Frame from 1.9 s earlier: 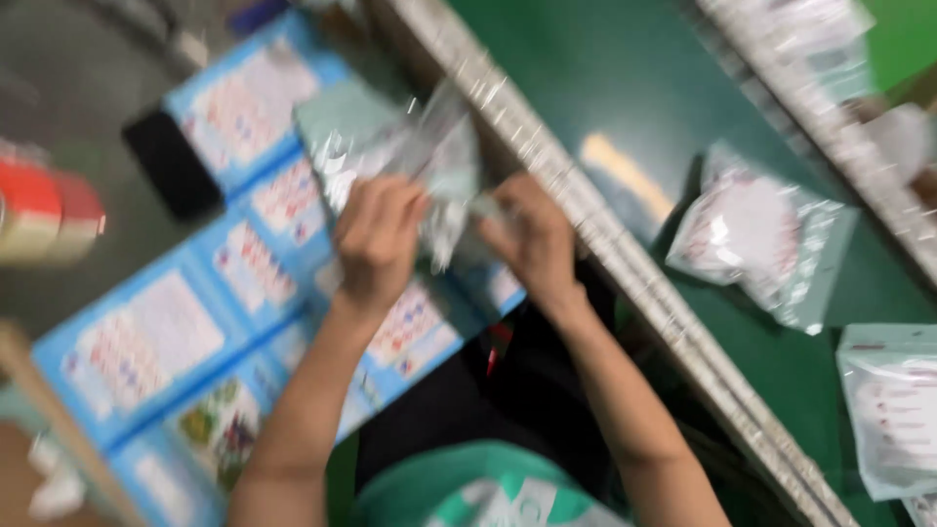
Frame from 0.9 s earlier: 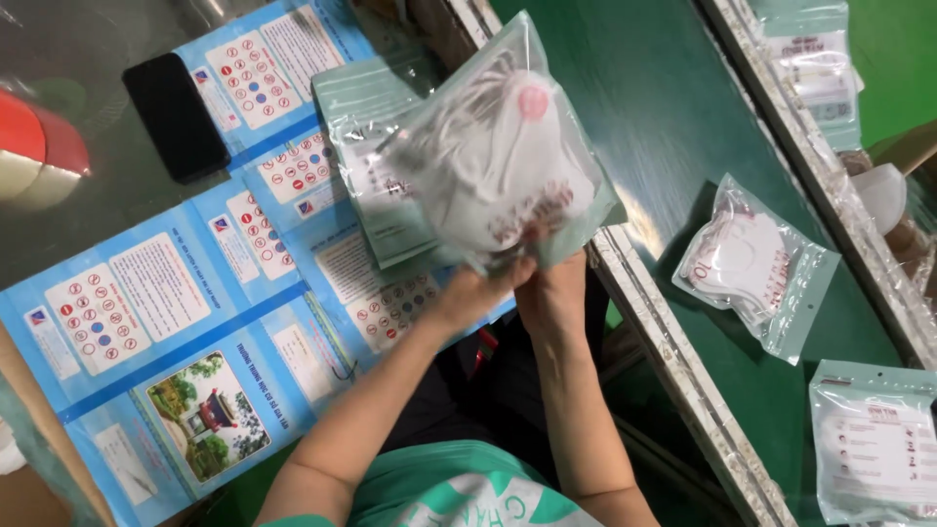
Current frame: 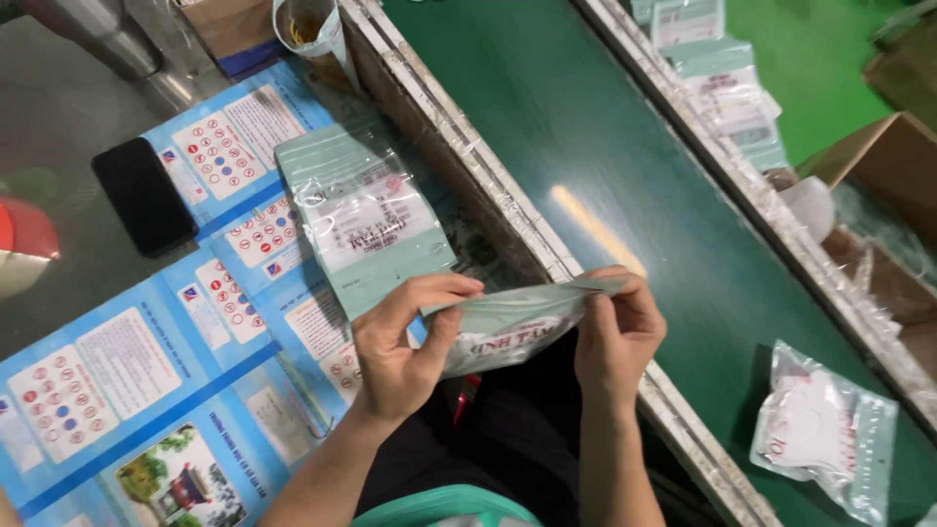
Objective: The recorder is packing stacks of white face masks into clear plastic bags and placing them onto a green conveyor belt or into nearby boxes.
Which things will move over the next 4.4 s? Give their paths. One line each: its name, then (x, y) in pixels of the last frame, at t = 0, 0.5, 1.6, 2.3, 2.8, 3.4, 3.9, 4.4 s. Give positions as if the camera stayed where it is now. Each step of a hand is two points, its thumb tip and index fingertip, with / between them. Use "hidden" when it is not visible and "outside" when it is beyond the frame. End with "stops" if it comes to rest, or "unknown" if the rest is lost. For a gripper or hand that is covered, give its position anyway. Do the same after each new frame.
mint-green clear zip bag: (515, 322) (514, 332) hidden hidden (835, 335) (835, 335) (934, 438) outside
stack of white face masks: (505, 344) (518, 348) hidden hidden (844, 344) (844, 344) hidden hidden
filled bag of masks: hidden hidden hidden hidden (578, 154) (633, 153) (907, 431) (927, 455)
pile of empty mint-green bags: (366, 217) (366, 217) (345, 221) (332, 221) (347, 239) (363, 253) stops
left hand: (459, 304)/(464, 299) (496, 319)/(495, 309) (300, 258)/(273, 228) (291, 255)/(273, 225) (310, 244)/(283, 215) (563, 347)/(560, 282) (605, 372)/(628, 327) (590, 399)/(624, 387)
right hand: (593, 289)/(596, 285) (558, 299)/(559, 302) (397, 274)/(426, 207) (384, 264)/(403, 212) (376, 231)/(399, 186) (550, 168)/(565, 124) (849, 399)/(878, 381) (826, 435)/(853, 379)

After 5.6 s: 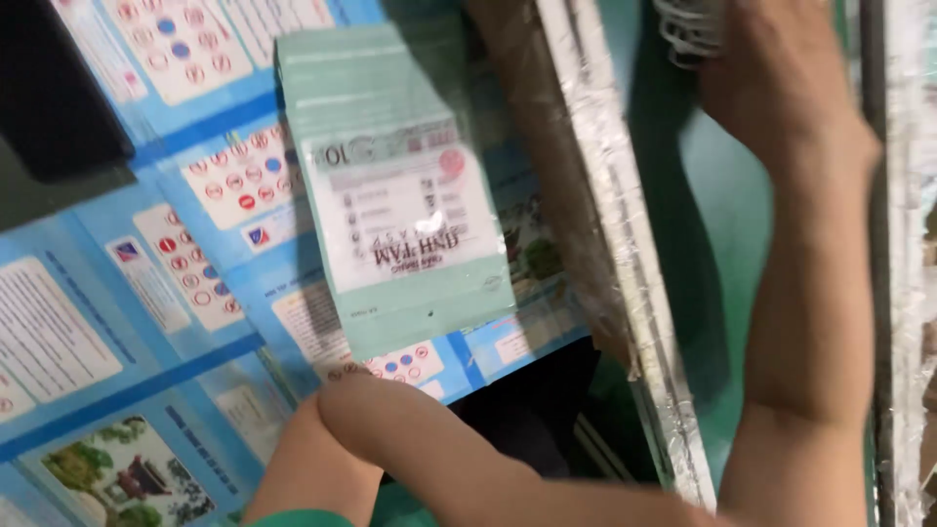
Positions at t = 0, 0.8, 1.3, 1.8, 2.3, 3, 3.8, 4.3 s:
stack of white face masks: (695, 26) outside outside outside outside outside outside (927, 353)
left hand: outside (860, 297)/(886, 251) (763, 318)/(878, 248) (811, 364)/(925, 227) (771, 351)/(932, 251) (779, 336)/(923, 265) (829, 351)/outside (498, 285)/(500, 286)
right hand: (743, 50)/(728, 2) outside (842, 350)/outside (836, 345)/outside (832, 355)/outside (797, 371)/outside (882, 335)/(915, 298) outside/(921, 311)

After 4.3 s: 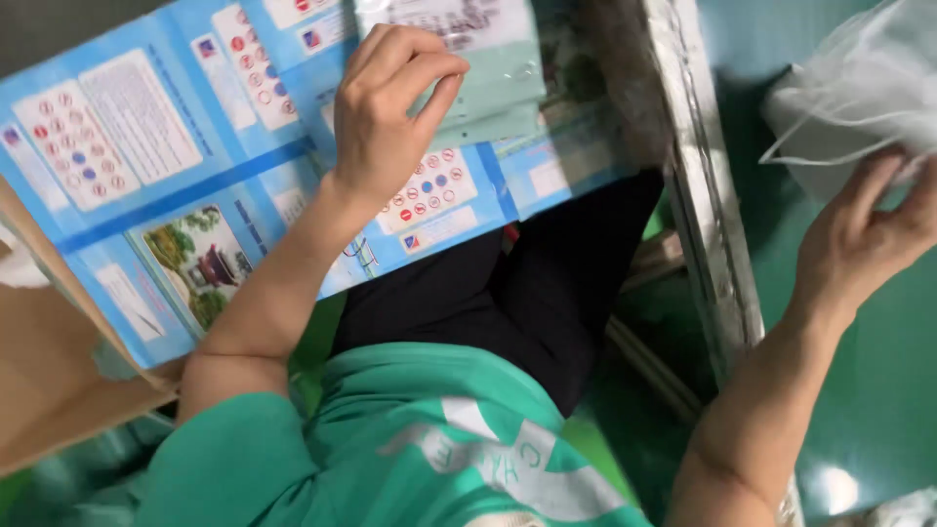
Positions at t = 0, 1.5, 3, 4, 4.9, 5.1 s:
stack of white face masks: (864, 102) (632, 12) (668, 230) (924, 393) (658, 327) (658, 327)
mint-green clear zip bag: (461, 51) outside (635, 203) (930, 385) (652, 311) (652, 311)
pile of empty mint-green bags: (466, 59) (466, 59) (466, 59) (466, 59) outside outside
left hand: (457, 80)/(456, 74) (505, 38)/outside (546, 169)/(557, 130) (511, 126)/(506, 39) (359, 9)/outside outside
right hand: (921, 166)/(907, 160) (637, 76)/(681, 26) (712, 227)/(729, 218) outside outside outside

